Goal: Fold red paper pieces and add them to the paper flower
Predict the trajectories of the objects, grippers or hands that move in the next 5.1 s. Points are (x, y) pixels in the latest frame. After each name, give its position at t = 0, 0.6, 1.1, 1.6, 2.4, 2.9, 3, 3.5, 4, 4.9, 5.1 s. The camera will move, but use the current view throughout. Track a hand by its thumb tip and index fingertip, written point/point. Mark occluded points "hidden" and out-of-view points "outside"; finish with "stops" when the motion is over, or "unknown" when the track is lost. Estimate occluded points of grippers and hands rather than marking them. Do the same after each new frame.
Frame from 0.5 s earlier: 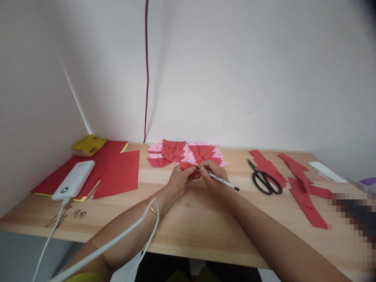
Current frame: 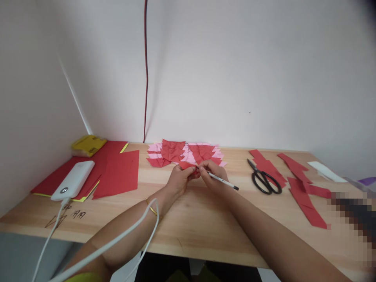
white pen with black tip: (221, 179) (221, 179) (222, 179) (221, 179) (220, 179) (222, 179) (222, 179) (221, 178) (232, 174) (248, 167) (248, 167)
small folded red paper petal: (189, 166) (188, 166) (188, 166) (189, 166) (189, 166) (188, 166) (189, 166) (188, 165) (190, 164) (202, 170) (203, 170)
left hand: (197, 168)/(196, 170) (197, 168)/(195, 170) (197, 168)/(196, 170) (198, 168)/(196, 170) (198, 168)/(196, 170) (197, 168)/(196, 170) (197, 168)/(196, 170) (197, 168)/(196, 169) (193, 164)/(186, 168) (201, 170)/(199, 170) (198, 167)/(197, 167)

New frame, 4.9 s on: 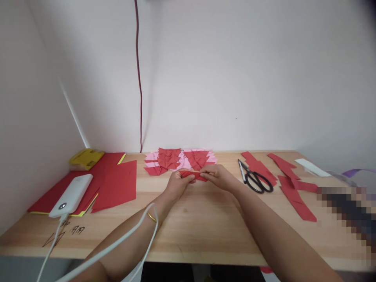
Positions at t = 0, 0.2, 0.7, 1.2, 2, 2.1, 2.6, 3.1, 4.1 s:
small folded red paper petal: (194, 175) (195, 174) (195, 165) (186, 165) (186, 165) (186, 165) (186, 165) (191, 165) (199, 165)
left hand: (197, 176)/(195, 176) (194, 172)/(193, 173) (202, 185)/(200, 191) (209, 198)/(209, 200) stops
right hand: (202, 174)/(199, 177) (203, 174)/(203, 177) (207, 165)/(203, 163) (172, 166)/(171, 166) (173, 166)/(172, 166) (173, 164)/(172, 164) (173, 156)/(171, 158) (176, 159)/(175, 159) (209, 169)/(208, 164)

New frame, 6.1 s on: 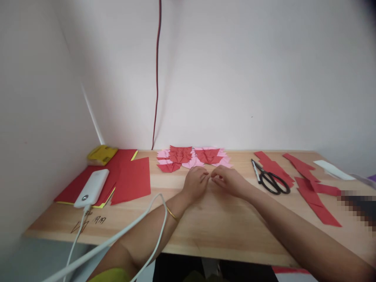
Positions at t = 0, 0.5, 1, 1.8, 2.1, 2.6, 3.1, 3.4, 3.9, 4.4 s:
red paper square: (136, 177) (136, 177) (136, 177) (136, 186) (147, 188) (207, 179) (207, 175) (202, 169) (202, 167) (200, 163)
left hand: (208, 177)/(210, 176) (176, 162)/(176, 160) (135, 183)/(130, 179) (133, 188)/(136, 174) (148, 174)/(146, 172) (197, 165)/(190, 169) (203, 171)/(206, 169) (196, 166)/(200, 163) (199, 168)/(203, 163) (198, 168)/(204, 163)
right hand: (215, 179)/(212, 179) (213, 187)/(212, 188) (214, 188)/(212, 187) (215, 188)/(212, 187) (213, 186)/(212, 186) (218, 178)/(218, 182) (218, 174)/(218, 178) (222, 171)/(218, 163) (218, 179)/(215, 178) (218, 175)/(221, 180)

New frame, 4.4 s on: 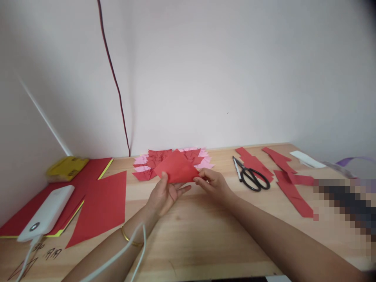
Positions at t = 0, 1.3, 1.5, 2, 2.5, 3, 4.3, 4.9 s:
red paper square: (176, 168) (174, 172) (171, 170) (169, 168) (169, 168) (174, 171) (166, 168) (178, 169)
left hand: (171, 174)/(180, 167) (181, 180)/(181, 176) (178, 177)/(178, 173) (175, 176)/(176, 173) (176, 176)/(176, 173) (181, 179)/(181, 175) (178, 178)/(177, 174) (175, 174)/(174, 176)
right hand: (195, 179)/(200, 184) (190, 182)/(193, 189) (189, 186)/(192, 192) (188, 184)/(192, 191) (190, 182)/(190, 183) (192, 180)/(193, 186) (190, 187)/(193, 192) (192, 179)/(199, 186)

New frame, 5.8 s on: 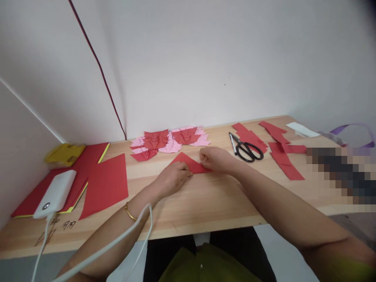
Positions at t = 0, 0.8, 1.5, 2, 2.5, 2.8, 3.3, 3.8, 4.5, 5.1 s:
red paper square: (187, 163) (186, 163) (187, 164) (188, 165) (183, 166) (185, 164) (184, 164) (185, 168) (187, 165) (181, 156)
left hand: (191, 177)/(196, 179) (195, 178)/(198, 179) (180, 178)/(179, 185) (178, 178)/(177, 185) (180, 177)/(177, 181) (190, 184)/(192, 174) (193, 196)/(195, 171) (188, 184)/(187, 170) (175, 170)/(172, 170) (177, 159)/(176, 158)
right hand: (204, 163)/(204, 163) (206, 173)/(207, 174) (212, 173)/(211, 174) (217, 163)/(216, 164) (195, 170)/(195, 171) (194, 168)/(195, 170) (191, 165)/(190, 166) (190, 165)/(189, 165) (189, 167)/(188, 159) (189, 157)/(191, 160)

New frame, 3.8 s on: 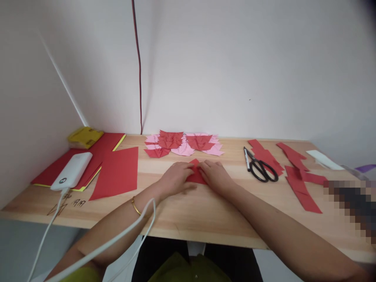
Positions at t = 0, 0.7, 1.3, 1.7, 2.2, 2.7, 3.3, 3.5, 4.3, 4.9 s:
red paper square: (196, 172) (198, 170) (195, 160) (186, 149) (189, 156) (198, 166) (202, 163) (201, 166) (201, 164) (198, 161)
left hand: (197, 189)/(197, 175) (185, 173)/(182, 172) (192, 163)/(189, 161) (183, 154)/(179, 154) (192, 163)/(191, 154) (195, 166)/(195, 160) (188, 158)/(186, 165) (193, 165)/(193, 160) (189, 162)/(180, 167) (191, 164)/(190, 162)
right hand: (201, 170)/(199, 170) (200, 173)/(199, 164) (204, 162)/(204, 166) (202, 165)/(206, 169) (199, 170)/(199, 169) (201, 166)/(197, 163) (207, 160)/(201, 159) (205, 163)/(199, 161) (205, 162)/(203, 162) (207, 160)/(210, 164)

